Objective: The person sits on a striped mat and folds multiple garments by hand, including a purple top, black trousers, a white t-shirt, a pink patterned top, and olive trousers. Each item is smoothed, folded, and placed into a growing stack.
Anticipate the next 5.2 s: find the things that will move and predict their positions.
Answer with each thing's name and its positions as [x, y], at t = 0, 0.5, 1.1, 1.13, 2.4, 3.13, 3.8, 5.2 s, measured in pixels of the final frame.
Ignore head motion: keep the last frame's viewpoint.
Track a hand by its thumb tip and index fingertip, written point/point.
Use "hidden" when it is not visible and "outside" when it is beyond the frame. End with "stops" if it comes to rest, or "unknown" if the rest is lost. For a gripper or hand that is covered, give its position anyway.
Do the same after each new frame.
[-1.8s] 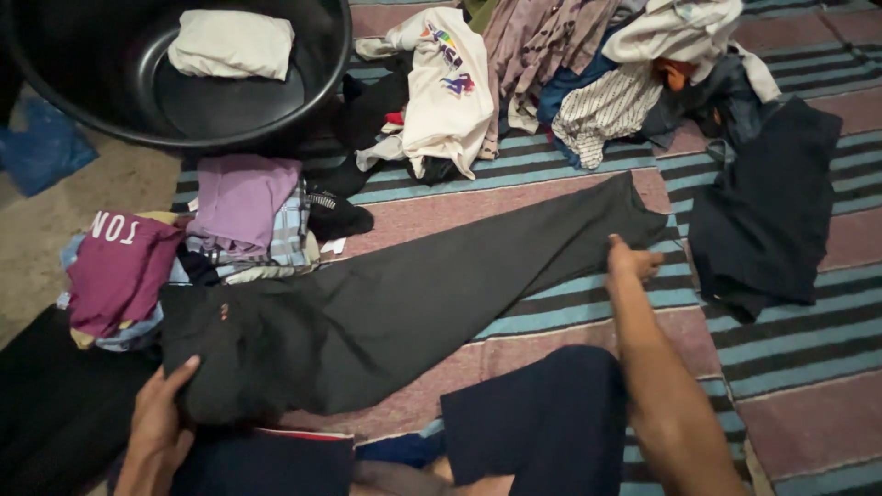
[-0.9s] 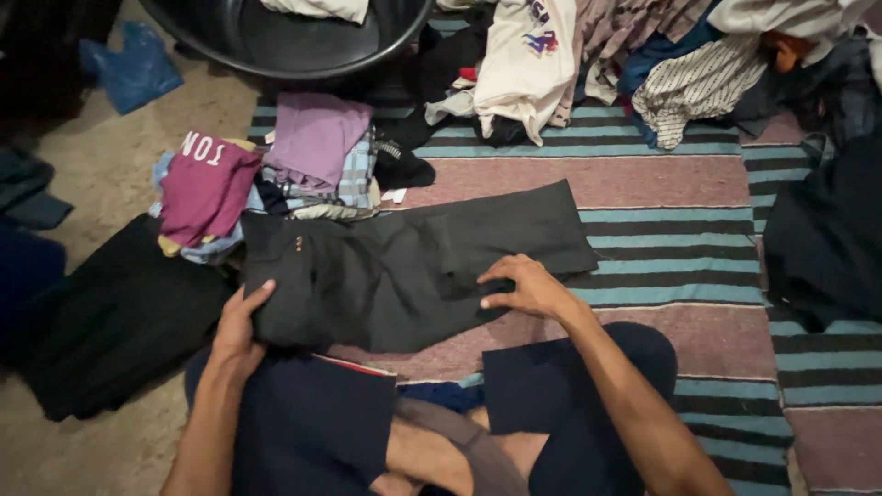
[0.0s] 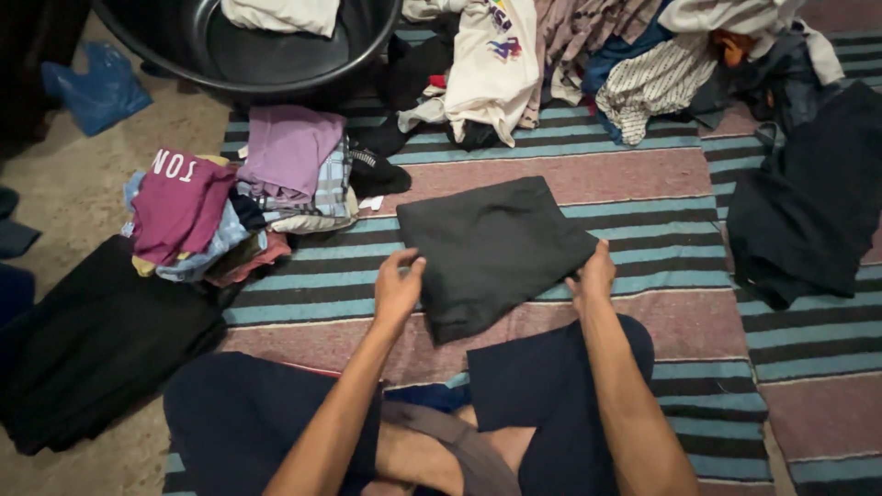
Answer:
charcoal grey trousers: [489, 255] [486, 262] [328, 248] [301, 251] outside hidden hidden [119, 359]
dark navy trousers: [806, 207] [806, 207] [806, 207] [806, 207] [806, 207] [806, 207] [806, 207] [545, 236]
left hand: [422, 258]/[412, 249] [443, 253]/[427, 257] [252, 256]/[245, 231] [222, 261]/[216, 235] [104, 309]/[44, 292] [430, 271]/[412, 288] [600, 221]/[593, 218] [413, 316]/[388, 305]
right hand: [602, 241]/[583, 244] [548, 233]/[547, 239] [432, 237]/[411, 223] [411, 237]/[391, 223] [280, 315]/[277, 295] [610, 251]/[612, 238] [751, 249]/[754, 239] [478, 331]/[468, 307]

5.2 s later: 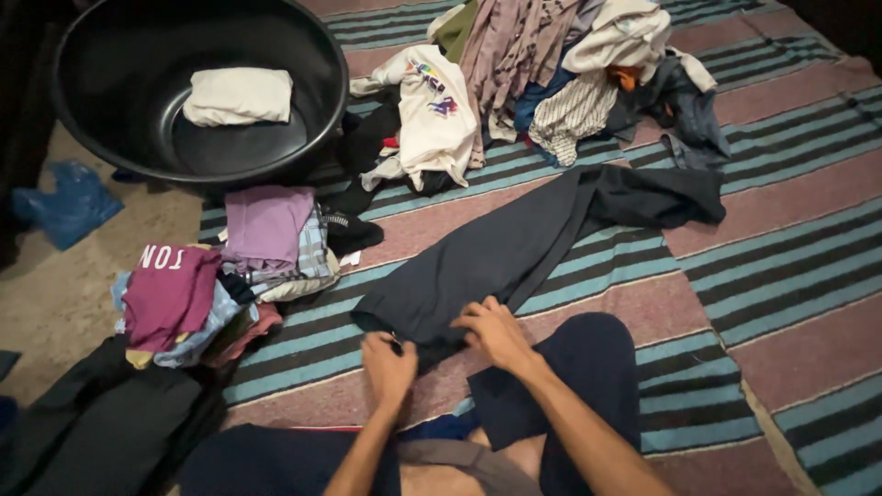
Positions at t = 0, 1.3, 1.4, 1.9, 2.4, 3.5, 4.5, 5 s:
dark navy trousers: [510, 248] [483, 289] [477, 293] [491, 298] [500, 288] [485, 263] stops
left hand: [408, 338]/[383, 333] [334, 405]/[325, 385] [328, 403]/[332, 392] [364, 294]/[342, 291] [416, 226]/[414, 207] [370, 187]/[362, 194] [421, 228]/[418, 209] [440, 343]/[435, 302]
right hand: [471, 336]/[458, 316] [616, 229]/[660, 252] [624, 217]/[660, 243] [728, 254]/[721, 255] [668, 211]/[679, 184] [744, 155]/[754, 171] [710, 211]/[726, 222] [730, 254]/[724, 263]

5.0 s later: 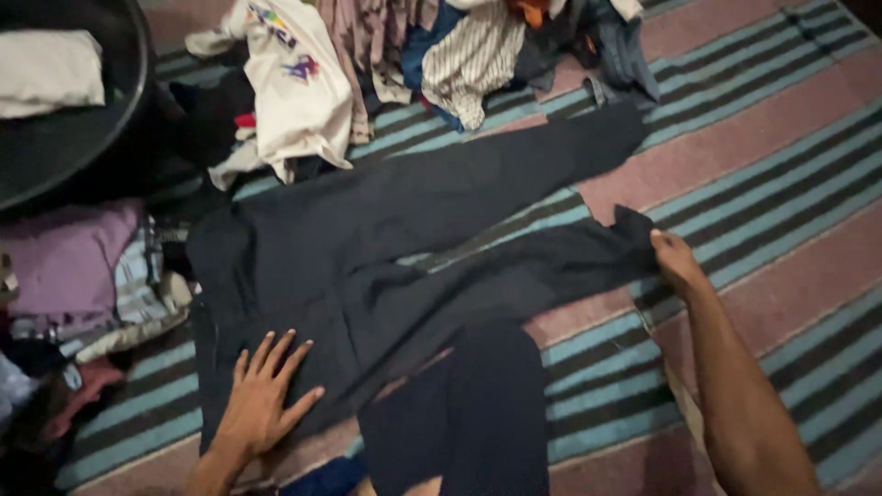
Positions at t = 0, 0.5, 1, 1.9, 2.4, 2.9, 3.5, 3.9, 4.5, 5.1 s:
dark navy trousers: [400, 255] [399, 263] [415, 266] [411, 230] [398, 235] [425, 231] [432, 231] [386, 240] [382, 239] [425, 228]
left hand: [318, 394]/[308, 342] [276, 463]/[306, 394] [223, 439]/[227, 390] [195, 223]/[162, 214] [238, 305]/[172, 326] [210, 300]/[194, 321] [191, 326]/[195, 320] [186, 328]/[201, 316] [214, 252]/[209, 222] [360, 225]/[317, 241]
right hand: [652, 229]/[647, 236] [650, 244]/[666, 255] [716, 268]/[725, 278] [621, 139]/[658, 133] [611, 151]/[652, 179] [628, 144]/[611, 138] [669, 130]/[646, 120] [524, 133]/[545, 116] [419, 285]/[420, 251] [494, 198]/[527, 193]

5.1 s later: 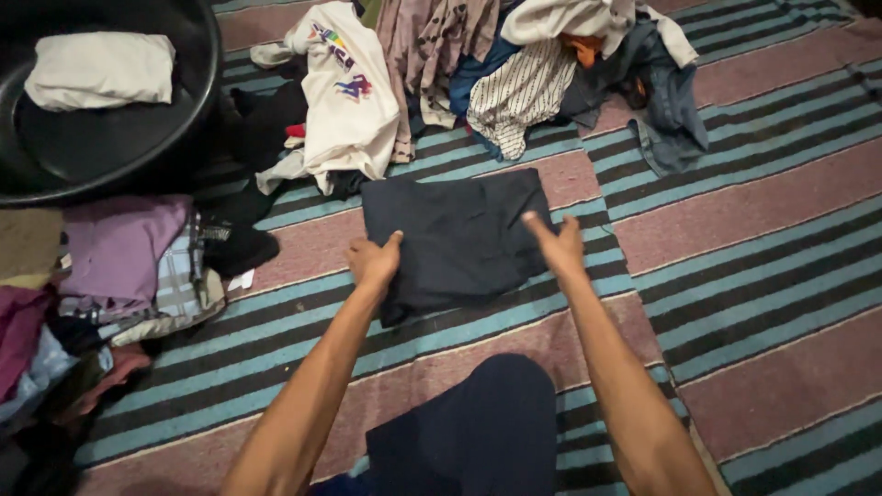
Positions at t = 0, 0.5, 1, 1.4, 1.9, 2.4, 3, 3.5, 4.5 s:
dark navy trousers: [459, 241] [460, 242] [311, 241] outside outside outside outside stops
white t-shirt with colorful print: [347, 96] [347, 96] [347, 96] [347, 96] [347, 96] [347, 96] [347, 96] [347, 96] [361, 110]
left hand: [398, 231]/[356, 242] [408, 242]/[408, 237] [195, 280]/[188, 248] outside outside outside [325, 369]/[309, 336] [366, 326]/[341, 284] [375, 336]/[346, 273]
right hand: [531, 219]/[564, 218] [498, 226]/[506, 214] [337, 253]/[335, 230] outside [68, 420]/[51, 412] [303, 363]/[292, 337] [396, 330]/[407, 290] [398, 200]/[406, 189] [383, 212]/[407, 180]

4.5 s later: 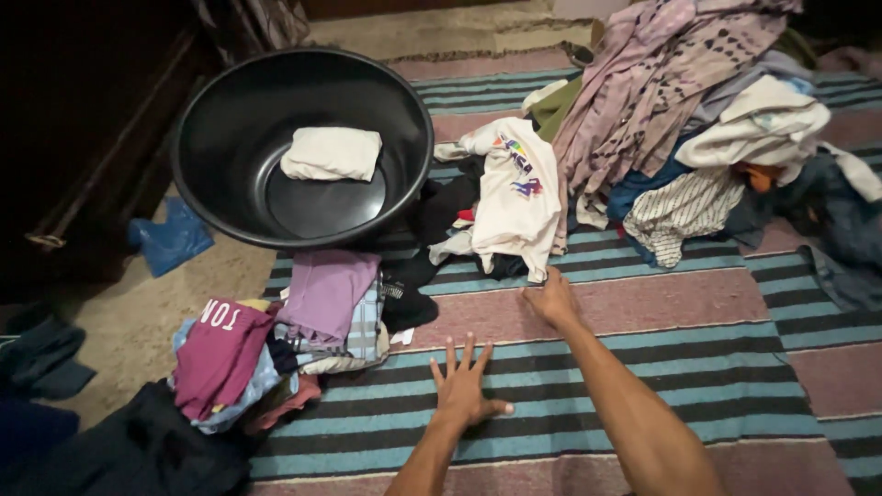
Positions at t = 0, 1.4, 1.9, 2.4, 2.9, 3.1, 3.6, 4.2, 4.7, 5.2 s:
white t-shirt with colorful print: [517, 196] [495, 328] [450, 370] [452, 357] [460, 328] [457, 333] [431, 395] [517, 255] [571, 319] [552, 454]
left hand: [511, 415]/[488, 343] [478, 458]/[459, 412] [417, 471]/[410, 426] outside/[417, 456] [452, 437]/[450, 414] [423, 412]/[426, 395] [365, 392]/[357, 394] [408, 227]/[412, 226] [406, 384]/[417, 354] outside
right hand: [522, 289]/[549, 263] outside/[481, 477] outside [472, 377]/[474, 358] [494, 317]/[497, 317] [493, 318]/[490, 310] [495, 344]/[492, 325] [706, 164]/[693, 142] [795, 303]/[771, 280] [800, 486]/[782, 482]

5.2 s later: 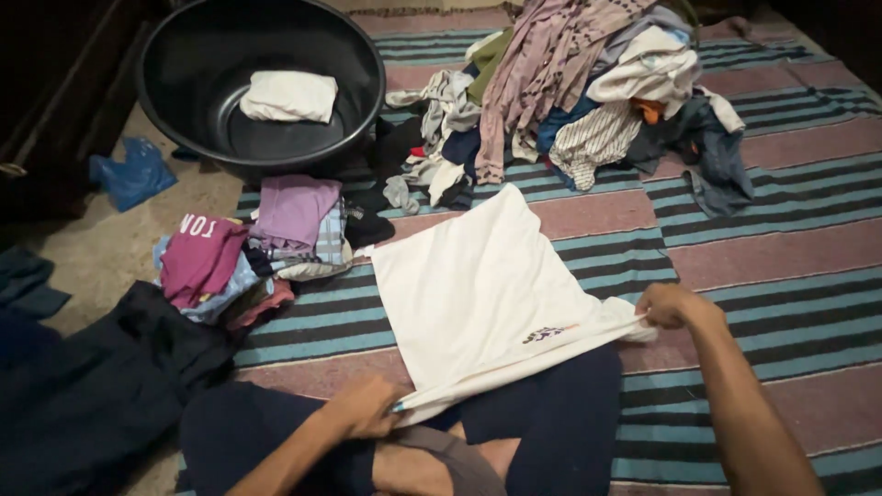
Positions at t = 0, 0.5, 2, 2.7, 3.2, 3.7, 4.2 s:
white t-shirt with colorful print: [482, 303] [459, 281] [470, 245] [465, 242] [456, 230] [464, 231] [462, 235]
left hand: [400, 416]/[405, 406] [373, 385]/[392, 364] [352, 339]/[377, 321] [356, 346]/[378, 320] [380, 302]/[401, 267] [434, 321]/[456, 274] [448, 324]/[464, 310]
right hand: [654, 321]/[643, 322] [527, 276]/[513, 272] [595, 308]/[591, 305] [565, 235]/[565, 225] [536, 305]/[527, 285] [560, 310]/[543, 285] [554, 308]/[540, 299]

